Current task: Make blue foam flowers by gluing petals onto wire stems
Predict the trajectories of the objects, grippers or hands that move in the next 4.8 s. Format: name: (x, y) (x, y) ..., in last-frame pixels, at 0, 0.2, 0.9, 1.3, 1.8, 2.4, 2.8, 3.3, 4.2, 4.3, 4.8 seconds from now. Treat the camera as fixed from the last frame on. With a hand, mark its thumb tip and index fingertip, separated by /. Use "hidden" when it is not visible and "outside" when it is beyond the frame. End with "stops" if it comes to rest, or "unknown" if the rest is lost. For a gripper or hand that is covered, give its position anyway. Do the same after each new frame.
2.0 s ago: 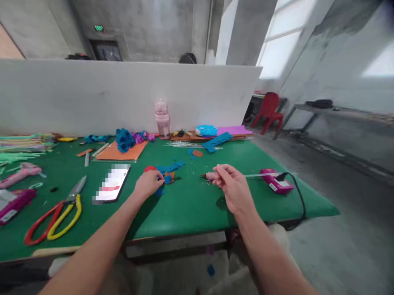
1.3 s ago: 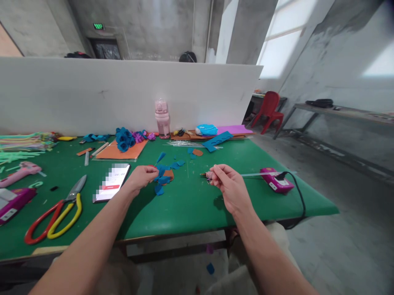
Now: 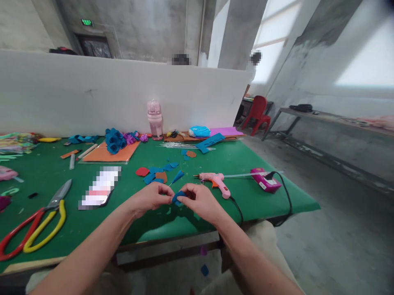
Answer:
pink hot glue gun: (215, 179) (215, 179) (215, 181) (214, 180) (203, 179) (185, 194) (185, 196) stops
blue foam petal: (178, 198) (182, 190) (175, 201) (168, 205) stops
left hand: (177, 198)/(174, 201) (180, 190)/(177, 192) (176, 194)/(172, 196) (170, 199)/(166, 200) (168, 199)/(167, 200) stops
right hand: (177, 198)/(178, 197) (180, 189)/(183, 189) (220, 176)/(222, 179) (221, 189)/(224, 190) (212, 183)/(206, 188) (191, 202)/(190, 204) stops

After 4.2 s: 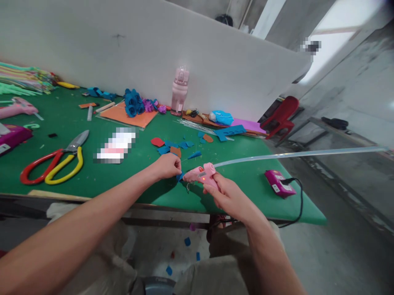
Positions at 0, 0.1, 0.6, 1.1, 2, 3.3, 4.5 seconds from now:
pink hot glue gun: (203, 175) (203, 175) (203, 175) (204, 175) (206, 174) (208, 173) (226, 166)
blue foam petal: (180, 177) (180, 177) (180, 177) (181, 177) (181, 177) (182, 178) (190, 174)
wire stem with blue foam bud: (193, 156) (193, 156) (194, 156) (194, 156) (194, 157) (194, 156) (192, 146)
left hand: (178, 173)/(179, 174) (178, 173)/(178, 174) (178, 173)/(179, 174) (178, 173)/(178, 174) (179, 173)/(179, 174) (179, 173)/(178, 174) (193, 169)/(185, 167)
right hand: (206, 184)/(203, 184) (206, 184)/(203, 184) (207, 184)/(203, 184) (206, 183)/(203, 182) (209, 184)/(207, 183) (211, 183)/(208, 181) (223, 166)/(220, 175)

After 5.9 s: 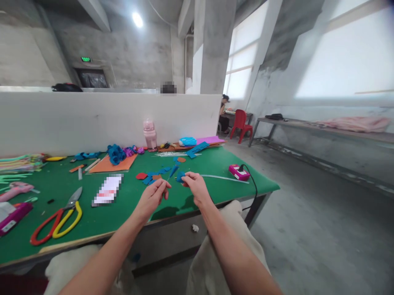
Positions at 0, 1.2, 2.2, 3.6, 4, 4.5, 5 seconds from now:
blue foam petal: (180, 177) (168, 188) (181, 170) (175, 175) stops
wire stem with blue foam bud: (173, 172) (152, 173) (162, 174) (171, 179) stops
left hand: (167, 182)/(170, 187) (166, 184)/(163, 187) (165, 182)/(163, 185) (173, 189)/(171, 190) stops
right hand: (183, 177)/(182, 180) (170, 185)/(169, 186) (184, 168)/(184, 171) (176, 173)/(176, 176) stops

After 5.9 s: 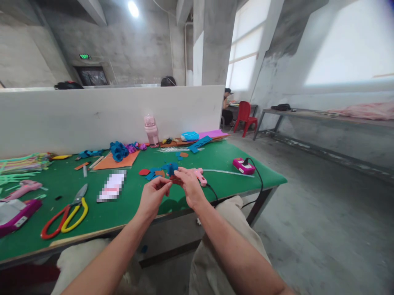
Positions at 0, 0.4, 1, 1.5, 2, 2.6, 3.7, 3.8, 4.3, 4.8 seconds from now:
blue foam petal: (173, 169) (170, 168) (169, 169) (172, 167) (166, 172) stops
wire stem with blue foam bud: (171, 175) (168, 174) (168, 174) (171, 172) (165, 178) stops
left hand: (173, 183)/(171, 185) (171, 182)/(169, 186) (171, 181)/(169, 186) (162, 176)/(163, 174) (164, 178)/(166, 179) (164, 178)/(166, 179) (163, 178)/(162, 178) stops
right hand: (174, 172)/(171, 172) (170, 176)/(166, 175) (168, 177)/(166, 174) (170, 176)/(170, 172) (165, 182)/(168, 175) stops

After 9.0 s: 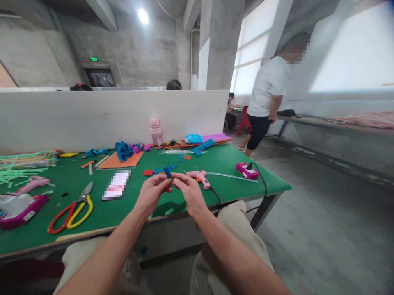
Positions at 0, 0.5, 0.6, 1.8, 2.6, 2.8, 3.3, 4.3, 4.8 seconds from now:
blue foam petal: (168, 173) (167, 173) (167, 172) (165, 189) (170, 181) (175, 173) (169, 173) (171, 180) (171, 174)
wire stem with blue foam bud: (169, 178) (168, 178) (169, 177) (167, 189) (173, 182) (175, 177) (169, 178) (171, 183) (171, 179)
left hand: (171, 180)/(172, 179) (171, 180)/(170, 180) (171, 180)/(171, 181) (160, 185)/(163, 187) (160, 182)/(161, 181) (174, 191)/(175, 185) (172, 182)/(171, 184) (172, 185)/(172, 184) (174, 184)/(174, 186)
right hand: (174, 180)/(170, 175) (175, 179)/(173, 174) (174, 178)/(174, 173) (174, 191)/(167, 187) (177, 185)/(172, 181) (175, 181)/(174, 177) (170, 183)/(170, 175) (171, 183)/(170, 180) (171, 184)/(171, 180)

